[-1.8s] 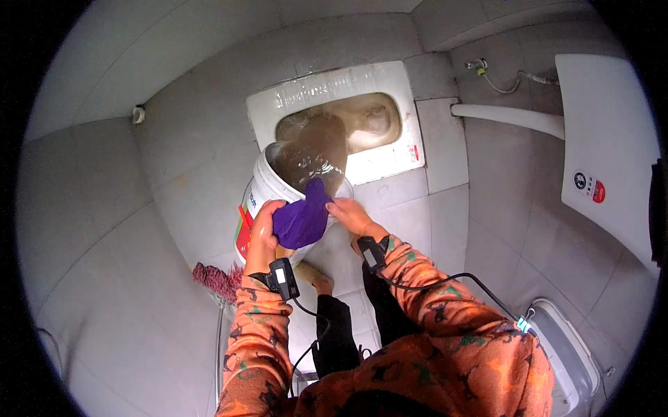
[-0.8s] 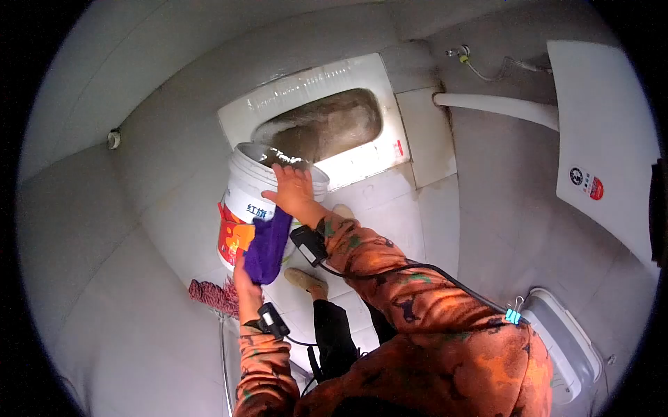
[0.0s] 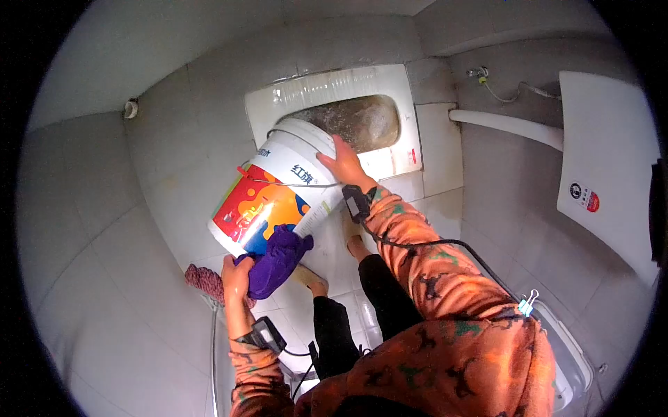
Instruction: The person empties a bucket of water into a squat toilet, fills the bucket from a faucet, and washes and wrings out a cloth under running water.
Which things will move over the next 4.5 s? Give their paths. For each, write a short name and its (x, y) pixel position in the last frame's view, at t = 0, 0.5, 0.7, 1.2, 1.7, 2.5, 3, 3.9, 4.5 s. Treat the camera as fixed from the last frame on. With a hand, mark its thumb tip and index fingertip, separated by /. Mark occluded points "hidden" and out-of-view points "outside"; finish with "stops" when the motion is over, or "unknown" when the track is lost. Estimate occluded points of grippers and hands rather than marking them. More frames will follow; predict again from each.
white plastic bucket with colorful label: (277, 191) (275, 175) (278, 213) (292, 241) (321, 219) (307, 213) (288, 185) (304, 267) (304, 267)
purple cloth: (276, 261) (281, 250) (279, 301) (272, 330) (247, 357) outside (260, 378) (283, 382) (296, 393)
left hand: (250, 260)/(241, 258) (248, 248)/(228, 242) (250, 303)/(242, 294) (252, 331)/(252, 325) (228, 351)/(238, 351) outside (248, 375)/(254, 374) (272, 382)/(275, 380) (278, 394)/(285, 393)
right hand: (319, 156)/(334, 135) (353, 129)/(367, 114) (339, 198)/(347, 176) (266, 337)/(266, 324) (302, 314)/(303, 305) (315, 308)/(319, 304) (277, 264)/(275, 260) (315, 325)/(314, 315) (330, 313)/(329, 304)

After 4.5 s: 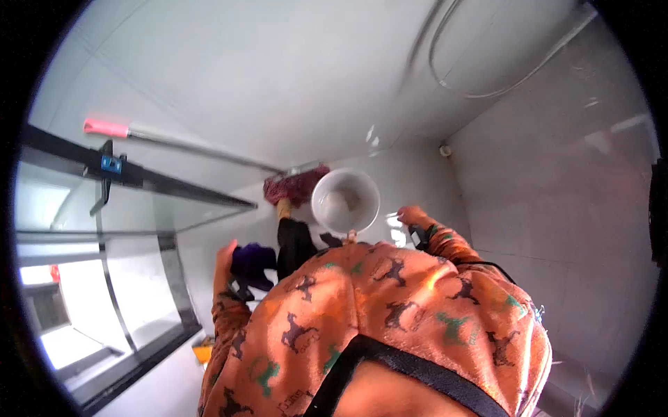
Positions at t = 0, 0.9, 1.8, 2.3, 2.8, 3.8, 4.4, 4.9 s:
purple cloth: (254, 265) (263, 271) (260, 261) (263, 256) (268, 247) (273, 290) (276, 296) (266, 283)
left hand: (234, 241)/(240, 251) (249, 247)/(255, 258) (244, 247)/(250, 255) (248, 237)/(253, 246) (251, 234)/(258, 243) (248, 261)/(257, 271) (255, 263)/(263, 272) (249, 273)/(260, 281)
right hand: (397, 220)/(398, 216) (575, 15)/(569, 9) (502, 21)/(498, 16) (458, 133)/(460, 131) (542, 157)/(521, 147) unknown

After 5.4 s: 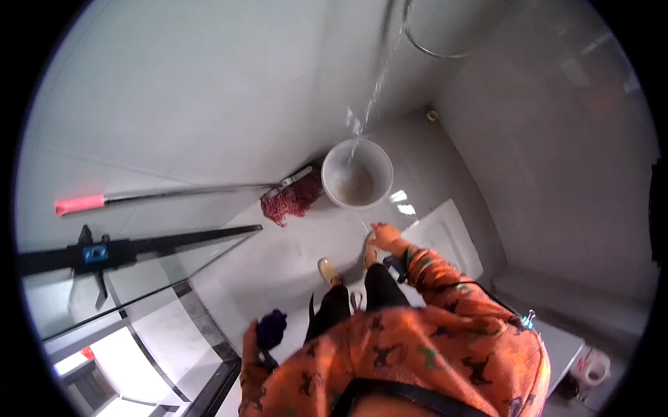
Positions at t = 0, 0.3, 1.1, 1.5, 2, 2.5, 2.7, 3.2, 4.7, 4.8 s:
white plastic bucket with colorful label: (357, 174) (357, 174) (357, 174) (357, 174) (374, 177) (359, 189) (375, 199) (432, 211) (463, 161) (463, 154)
purple cloth: (271, 329) (309, 315) (274, 311) (297, 283) (312, 267) (326, 255) (358, 257) (401, 244) (399, 192) (403, 187)
left hand: (256, 318)/(268, 321) (292, 300)/(299, 308) (260, 303)/(268, 310) (290, 280)/(291, 277) (304, 261)/(303, 268) (321, 246)/(317, 254) (354, 249)/(349, 255) (402, 240)/(397, 243) (401, 187)/(393, 189) (405, 180)/(396, 185)
right hand: (369, 242)/(373, 226) (377, 149)/(387, 136) unknown

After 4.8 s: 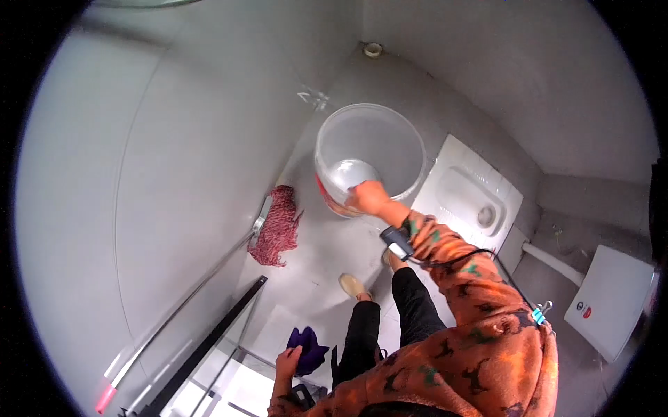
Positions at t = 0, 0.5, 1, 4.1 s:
white plastic bucket with colorful label: (368, 160) (362, 140) (346, 126) (346, 126)
purple cloth: (307, 350) (309, 369) (223, 303) hidden
left hand: (299, 348)/(298, 351) (300, 363)/(297, 369) (205, 286)/(217, 295) unknown
right hand: (349, 202)/(352, 196) (364, 194)/(363, 187) unknown

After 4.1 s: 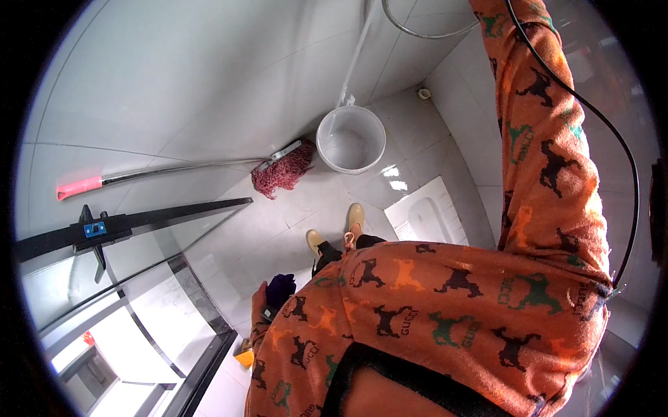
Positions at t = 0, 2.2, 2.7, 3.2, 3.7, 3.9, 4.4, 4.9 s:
white plastic bucket with colorful label: (351, 140) (351, 140) (351, 140) (373, 123) (377, 145) (380, 153) (396, 146) (381, 142)
purple cloth: hidden hidden (293, 323) (292, 285) (284, 296) (290, 260) (247, 248) (308, 212)

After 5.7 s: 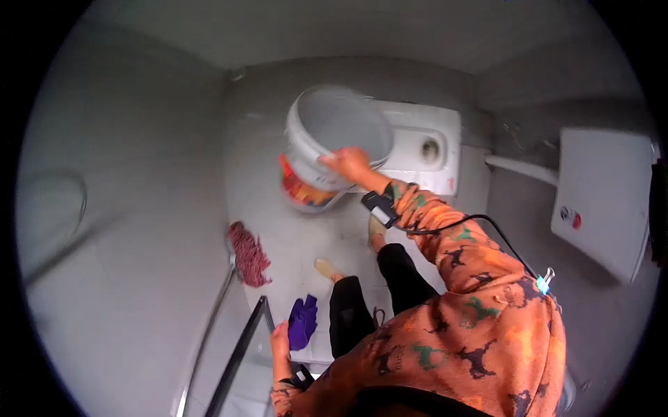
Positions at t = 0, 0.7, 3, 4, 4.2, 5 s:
white plastic bucket with colorful label: (334, 149) (378, 123) (354, 262) stops
purple cloth: (302, 322) (289, 315) (268, 348) (302, 293) (304, 291) (303, 315)
left hand: (285, 323)/(291, 326) (260, 327)/(269, 315) (247, 354)/(249, 345) (304, 337)/(306, 337) (314, 352)/(316, 350) (304, 346)/(305, 344)
right hand: (320, 159)/(331, 162) (349, 163)/(359, 160) (125, 228)/(120, 216) (322, 310)/(324, 299) (307, 302)/(309, 288) (305, 313)/(302, 308)

